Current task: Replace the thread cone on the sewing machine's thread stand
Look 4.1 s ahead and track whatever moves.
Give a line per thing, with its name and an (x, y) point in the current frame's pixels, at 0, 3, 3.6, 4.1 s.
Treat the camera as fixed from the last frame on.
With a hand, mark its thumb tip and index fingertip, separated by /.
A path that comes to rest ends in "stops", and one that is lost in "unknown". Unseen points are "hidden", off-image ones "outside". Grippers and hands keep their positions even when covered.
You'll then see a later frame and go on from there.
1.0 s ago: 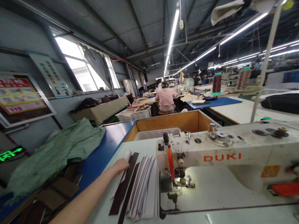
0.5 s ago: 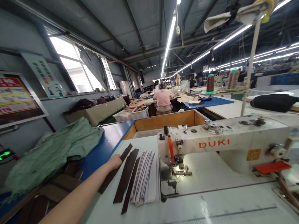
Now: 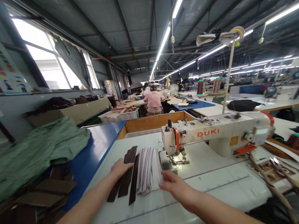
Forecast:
stack of brown and white fabric strips: (139, 172) (202, 191) (211, 157) (210, 159)
left hand: (130, 161)/(126, 160) (218, 204)/(217, 199) (206, 141)/(207, 142) (206, 149)/(201, 145)
right hand: (161, 188)/(161, 178) outside/(214, 189) (207, 156)/(208, 142) (216, 163)/(213, 149)

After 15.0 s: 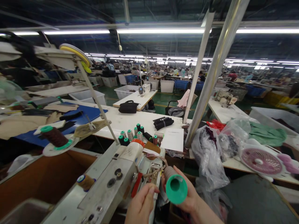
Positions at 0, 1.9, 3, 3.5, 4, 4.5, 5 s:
brown thread cone with green base: (174, 184) (144, 207) outside outside outside hidden hidden
right hand: (172, 167)/(166, 174) (142, 186)/(132, 193) outside unknown

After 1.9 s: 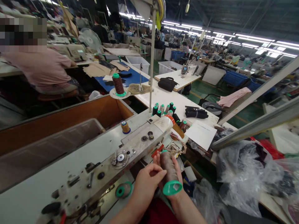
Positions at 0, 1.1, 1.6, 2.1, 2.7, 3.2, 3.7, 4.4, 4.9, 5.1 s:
brown thread cone with green base: (169, 172) (136, 219) (137, 216) outside outside hidden hidden hidden hidden hidden
left hand: (166, 172)/(163, 175) (138, 202)/(134, 210) (138, 204)/(134, 209) outside/(135, 218) outside unknown
right hand: (171, 156)/(159, 154) (135, 204)/(130, 214) unknown

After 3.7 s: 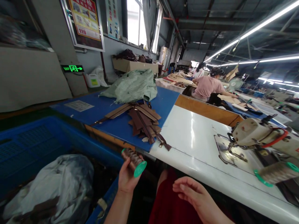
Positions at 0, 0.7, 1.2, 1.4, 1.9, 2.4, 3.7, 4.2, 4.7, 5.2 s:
brown thread cone with green base: (134, 161) (116, 192) (114, 197) (119, 193) (142, 171) (200, 149) (212, 148) stops
metal tweezers: hidden hidden hidden hidden (174, 150) (250, 164) (237, 160) (234, 162) stops
small gray drawer: hidden (137, 166) (130, 172) (130, 172) hidden hidden hidden hidden hidden hidden
left hand: (131, 160)/(131, 153) (114, 183)/(115, 179) (102, 189)/(104, 181) (110, 181)/(110, 179) (140, 160)/(142, 158) (197, 143)/(200, 142) (209, 142)/(213, 141) stops
right hand: (181, 185)/(176, 186) (150, 164)/(146, 168) (143, 171)/(145, 171) (141, 170)/(143, 172) (184, 146)/(178, 147) (263, 162)/(249, 162) (235, 158)/(231, 160) (229, 158)/(229, 162) stops

